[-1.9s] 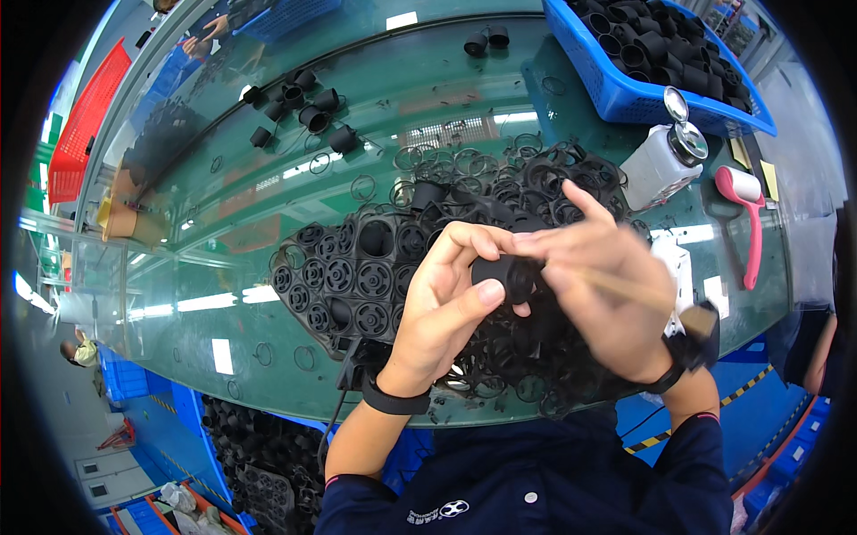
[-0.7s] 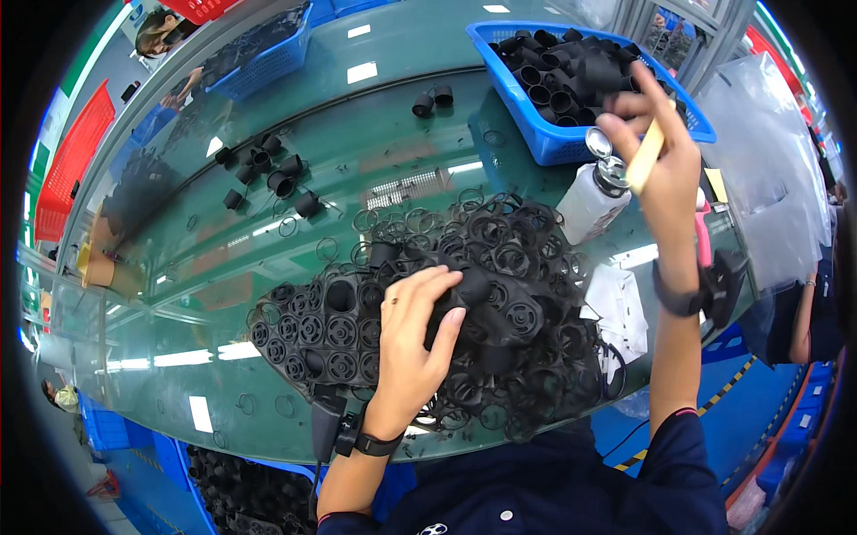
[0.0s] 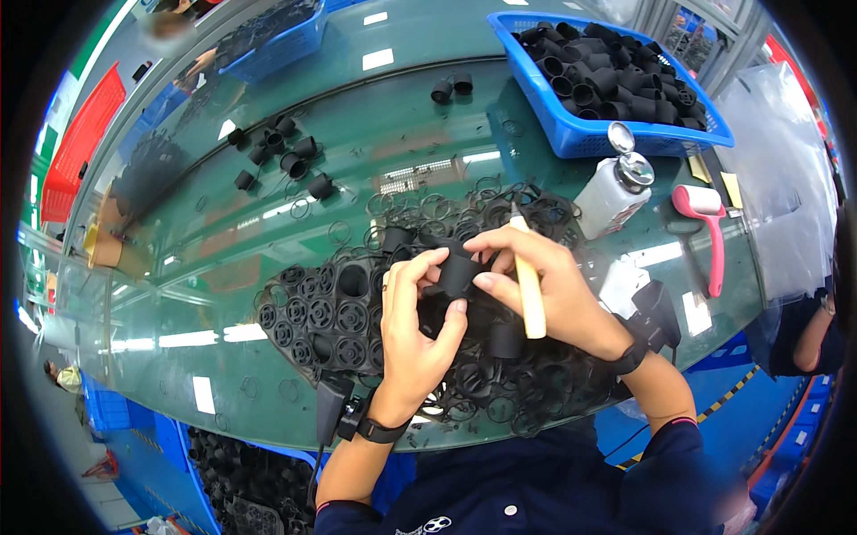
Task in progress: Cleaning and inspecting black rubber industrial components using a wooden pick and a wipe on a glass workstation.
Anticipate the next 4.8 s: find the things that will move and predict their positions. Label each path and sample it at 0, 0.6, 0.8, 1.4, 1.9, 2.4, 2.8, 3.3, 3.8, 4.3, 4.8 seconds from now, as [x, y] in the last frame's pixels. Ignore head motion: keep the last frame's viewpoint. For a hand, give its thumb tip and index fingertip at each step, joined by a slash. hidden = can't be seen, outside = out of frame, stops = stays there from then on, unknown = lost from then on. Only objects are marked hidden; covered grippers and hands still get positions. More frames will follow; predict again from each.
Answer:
wooden pick: [529, 284] [558, 261] [549, 272] [550, 285] [548, 281] [549, 267] [548, 279] [537, 274] [579, 271] [557, 314] [561, 341]
black rubber cup: [457, 274] [416, 291] [448, 282] [446, 291] [448, 291] [444, 294] [451, 297] [456, 297] [429, 286] [452, 301] [460, 308]
black rubber molding sheet: [489, 305] [476, 289] [490, 294] [492, 309] [492, 308] [497, 307] [496, 311] [489, 294] [477, 299] hidden hidden
left hand: [461, 306]/[444, 253] [433, 290]/[418, 271] [449, 292]/[437, 261] [463, 299]/[441, 274] [461, 301]/[440, 281] [459, 303]/[444, 280] [462, 303]/[453, 281] [459, 310]/[451, 296] [405, 288]/[423, 253] [429, 294]/[456, 271] [440, 300]/[462, 276]
right hand: [482, 287]/[476, 247] [567, 221]/[488, 243] [517, 244]/[479, 257] [488, 287]/[487, 275] [488, 277]/[492, 270] [493, 269]/[495, 270] [489, 276]/[492, 273] [492, 269]/[503, 268] [511, 274]/[514, 261] [487, 316]/[496, 304] [490, 319]/[497, 311]

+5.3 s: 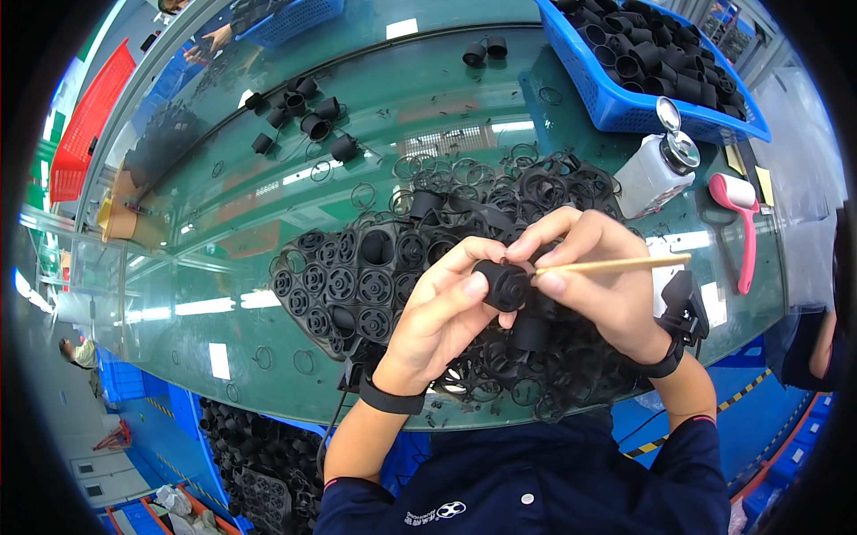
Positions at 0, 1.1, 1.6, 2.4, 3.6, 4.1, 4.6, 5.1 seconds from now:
wooden pick: [613, 265] [616, 268] [591, 296] [608, 277] [618, 264] [605, 285] [631, 252] [578, 305]
left hand: [476, 279]/[503, 254] [488, 291]/[498, 249] [497, 286]/[500, 258] [481, 277]/[482, 271] [476, 286]/[481, 262] [502, 301]/[489, 257] [500, 299]/[485, 255] [473, 269]/[480, 253]
right hand: [543, 274]/[553, 267] [546, 269]/[550, 262] [528, 284]/[538, 280] [533, 286]/[543, 277] [547, 269]/[553, 257] [528, 287]/[541, 280] [559, 249]/[568, 247] [515, 303]/[504, 242]

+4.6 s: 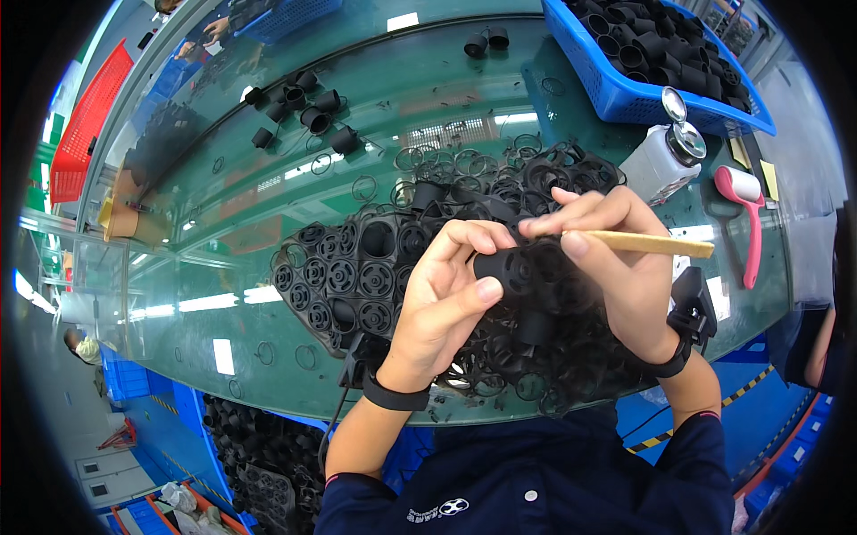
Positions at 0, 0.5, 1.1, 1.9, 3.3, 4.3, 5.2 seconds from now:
wooden pick: [636, 243] [583, 297] [698, 186] [774, 201] [552, 262] [590, 238] [571, 253]
black rubber cup: hidden hidden hidden [467, 274] [482, 250] hidden [503, 247]
black rubber molding sheet: hidden hidden [538, 268] [540, 271] [510, 275] [508, 238] [515, 275]
left hand: [503, 291]/[488, 247] [475, 261]/[483, 245] [507, 274]/[507, 235] [479, 265]/[491, 245] [490, 255]/[478, 232] [464, 301]/[476, 257] [519, 272]/[511, 259]
right hand: [563, 239]/[572, 238] [519, 295]/[507, 233] [656, 126]/[678, 75] [763, 150]/[761, 140] [510, 272]/[502, 214] [540, 231]/[553, 171] [525, 251]/[531, 223]

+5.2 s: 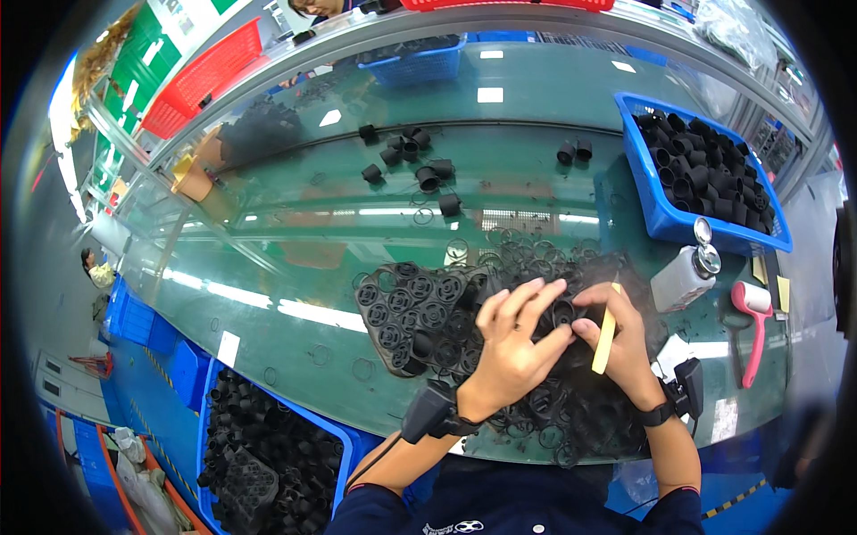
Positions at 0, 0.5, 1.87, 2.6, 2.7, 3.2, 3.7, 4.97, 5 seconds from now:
wooden pick: [607, 332] [658, 338] [609, 347] [599, 365] [597, 365] [631, 332] [664, 349] [655, 373] [655, 371]
black rubber cup: [558, 318] [552, 323] [536, 349] [534, 355] [533, 355] [493, 326] [579, 315] [577, 325] [577, 324]
black rubber molding sheet: [562, 341] [582, 331] [563, 369] [557, 378] [557, 378] [556, 336] [601, 336] hidden hidden
left hand: [565, 340]/[564, 327] [563, 332]/[555, 304] [547, 355]/[538, 336] [546, 352]/[541, 339] [546, 353]/[541, 340] [487, 332]/[469, 303] [569, 300]/[597, 291] [568, 310]/[586, 304] [568, 308]/[586, 303]
right hand: [573, 325]/[582, 305] [647, 285]/[607, 293] [564, 342]/[572, 335] [566, 345]/[576, 341] [566, 344]/[577, 340] [589, 317]/[597, 312] [621, 326]/[637, 314] [599, 348]/[614, 339] [598, 346]/[613, 339]

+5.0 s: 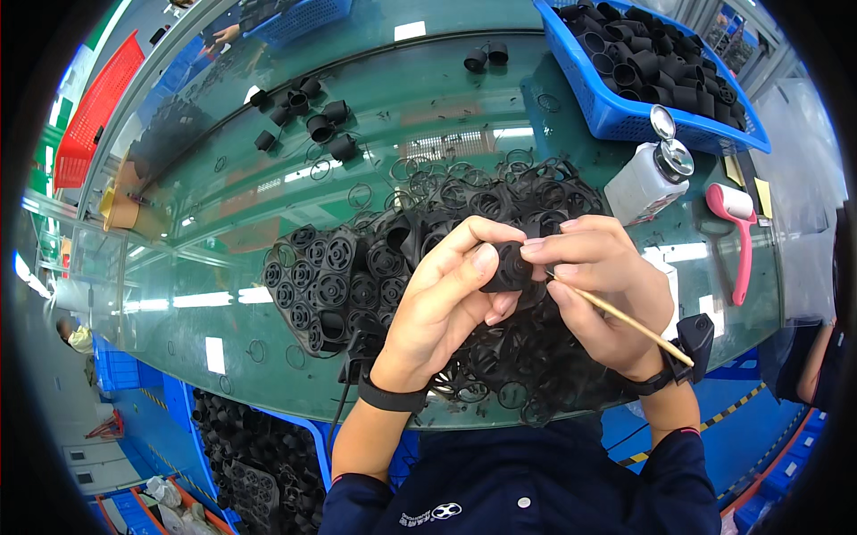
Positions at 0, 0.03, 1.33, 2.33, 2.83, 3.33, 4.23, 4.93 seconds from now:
wooden pick: [627, 321] [626, 318] [624, 286] [630, 269] [627, 312] [637, 255] [617, 321] [629, 271]
black rubber cup: [506, 266] [506, 265] [519, 275] [513, 261] [517, 259] [518, 252] [518, 264] [518, 264]
left hand: [487, 249]/[516, 234] [487, 247]/[516, 233] [503, 250]/[523, 245] [499, 263]/[507, 237] [525, 274]/[518, 230] [504, 261]/[513, 218] [530, 277]/[523, 228] [496, 259]/[507, 241]
right hand: [544, 291]/[561, 280] [543, 289]/[559, 280] [544, 281]/[557, 273] [552, 265]/[559, 255] [551, 261]/[559, 256] [572, 240]/[577, 234] [549, 263]/[557, 262] [555, 263]/[562, 255]

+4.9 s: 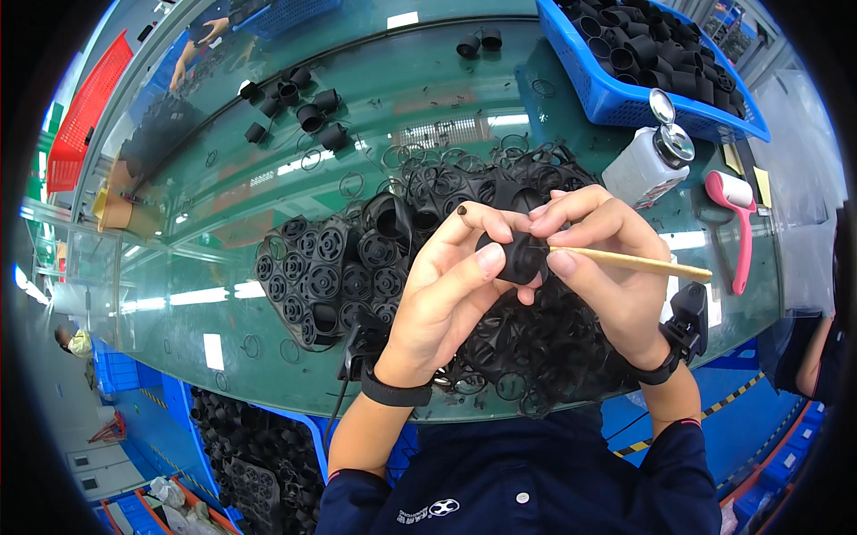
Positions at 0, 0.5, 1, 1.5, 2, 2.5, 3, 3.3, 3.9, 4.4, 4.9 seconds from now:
wooden pick: [629, 262] [647, 252] [631, 277] [598, 263] [751, 117] [576, 244] [584, 234] [589, 237] [618, 240] [581, 269] [562, 279]
black rubber cup: [514, 257] [512, 251] [511, 241] [533, 237] hidden hidden hidden hidden hidden hidden hidden
black rubber cup: hidden hidden hidden hidden [517, 269] [507, 244] [525, 236] [518, 241] [488, 272] [454, 279] [460, 281]
black rubber molding sheet: hidden hidden hidden hidden [540, 240] [511, 270] [513, 251] [516, 265] [530, 262] [489, 282] [497, 281]
left hand: [491, 252]/[502, 233] [516, 263]/[511, 226] [507, 254]/[498, 216] [476, 233]/[485, 237] [531, 287]/[525, 243] [500, 239]/[496, 214] [529, 262]/[503, 205] [529, 271]/[522, 214] [499, 298]/[502, 254] [468, 290]/[457, 260] [476, 293]/[457, 271]
right hand: [553, 255]/[559, 247] [567, 239]/[573, 229] [590, 209]/[569, 186] [535, 267]/[548, 211] [730, 77]/[735, 68] [520, 234]/[514, 200] [540, 228]/[528, 186] [537, 236]/[529, 194] [559, 207]/[537, 194] [512, 275]/[509, 261] [499, 282]/[501, 268]

